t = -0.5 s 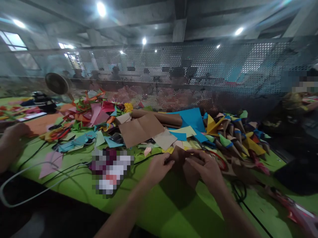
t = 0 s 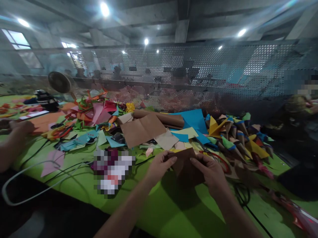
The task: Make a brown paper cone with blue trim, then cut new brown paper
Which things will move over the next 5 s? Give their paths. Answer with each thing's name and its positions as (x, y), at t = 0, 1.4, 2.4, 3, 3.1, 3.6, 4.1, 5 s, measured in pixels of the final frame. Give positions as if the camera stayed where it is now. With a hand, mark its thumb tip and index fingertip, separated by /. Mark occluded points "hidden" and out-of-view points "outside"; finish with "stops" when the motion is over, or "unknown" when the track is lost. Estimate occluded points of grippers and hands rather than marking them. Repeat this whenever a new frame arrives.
small brown paper piece: (187, 167) (191, 162) (179, 155) (164, 141) (164, 142) (165, 143) (168, 144) (160, 138)
brown pencil: hidden hidden hidden hidden hidden (187, 173) (190, 179) (190, 179)
left hand: (178, 158)/(179, 158) (186, 148)/(190, 147) (172, 141)/(173, 141) (158, 133)/(159, 131) (158, 133)/(159, 130) (159, 133)/(161, 132) (161, 134)/(163, 133) (152, 131)/(155, 129)
right hand: (190, 159)/(191, 161) (194, 156)/(195, 154) (183, 161)/(189, 168) (219, 155)/(215, 162) (209, 158)/(207, 162) (192, 176)/(190, 174) (209, 178)/(207, 178) (213, 176)/(211, 176)

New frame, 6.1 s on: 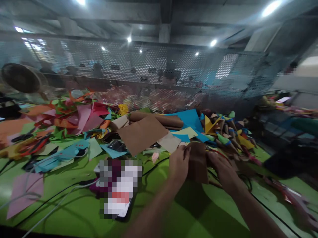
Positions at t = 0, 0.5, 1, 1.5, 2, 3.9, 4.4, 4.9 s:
small brown paper piece: (197, 163) (176, 144) (191, 157) (190, 159) (189, 158) (189, 155) (190, 156) (191, 157)
yellow-handled scissors: (218, 156) (218, 156) (218, 156) (218, 156) (211, 154) hidden (212, 169) (212, 168)
left hand: (188, 148)/(191, 150) (167, 136)/(168, 135) (184, 144)/(185, 142) (187, 145)/(186, 144) (184, 144)/(183, 142) (179, 143)/(183, 139) (181, 144)/(184, 142) (182, 144)/(186, 142)
right hand: (207, 155)/(200, 155) (223, 149)/(222, 151) (213, 161)/(205, 160) (198, 160)/(201, 168) (214, 157)/(213, 150) unknown

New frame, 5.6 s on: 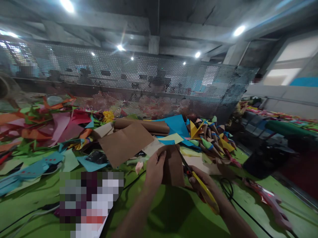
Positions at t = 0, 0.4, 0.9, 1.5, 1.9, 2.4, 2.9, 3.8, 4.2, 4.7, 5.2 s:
small brown paper piece: (172, 166) (171, 167) (169, 169) (171, 171) (171, 171) (171, 171) (171, 171) (175, 168) (174, 171) (176, 176) (176, 177)
yellow-handled scissors: (193, 175) (195, 175) (197, 176) (195, 176) (195, 176) (196, 176) (197, 177) (194, 162) stops
left hand: (165, 152)/(168, 149) (165, 151)/(169, 150) (165, 152)/(169, 151) (167, 154)/(171, 153) (167, 155)/(172, 153) (168, 154)/(172, 154) (168, 154)/(173, 152) (170, 155)/(173, 153) (172, 155)/(174, 156) (175, 160)/(177, 161) (176, 160)/(178, 162)
right hand: (187, 175)/(181, 172) (188, 177)/(183, 172) (189, 181)/(185, 174) (192, 179)/(186, 175) (192, 179)/(186, 177) (191, 179)/(186, 176) (191, 182)/(186, 176) (182, 168)/(186, 155) (183, 169)/(186, 157) stops

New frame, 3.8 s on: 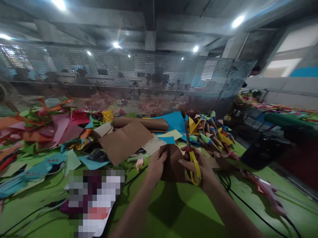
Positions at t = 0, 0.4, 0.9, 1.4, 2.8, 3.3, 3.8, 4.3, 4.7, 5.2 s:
small brown paper piece: (173, 163) (173, 166) (175, 171) (175, 171) (174, 156) (180, 160) (177, 174) (173, 164) stops
yellow-handled scissors: (192, 157) (193, 158) (193, 159) (193, 158) (198, 157) (203, 156) (194, 163) (195, 159) stops
left hand: (169, 151)/(172, 149) (171, 151)/(173, 152) (174, 155)/(176, 157) (174, 155)/(176, 157) (169, 151)/(167, 151) (173, 163)/(173, 156) (176, 166)/(175, 167) (173, 157)/(168, 160) stops
right hand: (180, 162)/(184, 150) (181, 163)/(185, 153) (182, 163)/(185, 152) (182, 162)/(185, 153) (186, 157)/(192, 148) (190, 155)/(197, 147) (183, 164)/(186, 153) (184, 163)/(189, 152) stops

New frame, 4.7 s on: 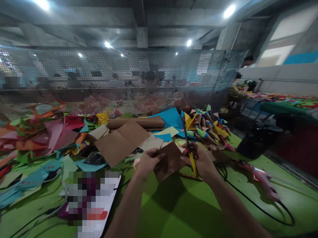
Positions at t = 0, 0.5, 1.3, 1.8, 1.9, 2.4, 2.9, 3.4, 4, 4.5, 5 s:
small brown paper piece: (168, 161) (169, 162) (170, 156) (170, 157) (170, 159) (175, 167) (185, 167) (178, 163) stops
yellow-handled scissors: (190, 154) (190, 154) (193, 152) (193, 152) (193, 152) (200, 152) (204, 154) (200, 150) stops
left hand: (168, 154)/(164, 157) (168, 153)/(164, 156) (168, 155)/(166, 152) (168, 158)/(167, 154) (168, 159)/(168, 154) (158, 145)/(173, 156) (188, 167)/(190, 174) (172, 152)/(170, 150) (173, 153)/(171, 153) (173, 153)/(171, 152) (174, 152)/(173, 151)
right hand: (180, 158)/(184, 147) (180, 158)/(184, 148) (181, 155)/(187, 146) (181, 156)/(187, 146) (182, 156)/(187, 145) (188, 157)/(191, 146) (191, 162)/(192, 148) (189, 151)/(193, 142) (187, 153)/(193, 143) stops

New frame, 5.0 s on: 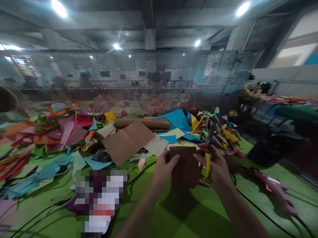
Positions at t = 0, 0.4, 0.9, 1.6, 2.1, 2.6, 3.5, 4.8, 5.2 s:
small brown paper piece: (184, 167) (180, 163) (165, 152) (165, 151) (164, 150) (168, 146) (176, 148) (180, 155) (181, 156)
yellow-handled scissors: (208, 154) (204, 155) (196, 163) (184, 175) (185, 181) stops
left hand: (180, 155)/(179, 154) (179, 156)/(179, 155) (165, 147)/(164, 147) (163, 146)/(162, 145) (161, 146)/(160, 145) (168, 148)/(167, 147) (174, 151)/(175, 150) (180, 156)/(180, 156) (180, 156)/(181, 154)
right hand: (193, 156)/(200, 147) (191, 157)/(197, 147) (187, 160)/(188, 153) (189, 178)/(174, 168) (185, 167)/(177, 158) (180, 157)/(177, 156) (189, 151)/(189, 155) (190, 154)/(190, 158) (191, 153)/(190, 157)

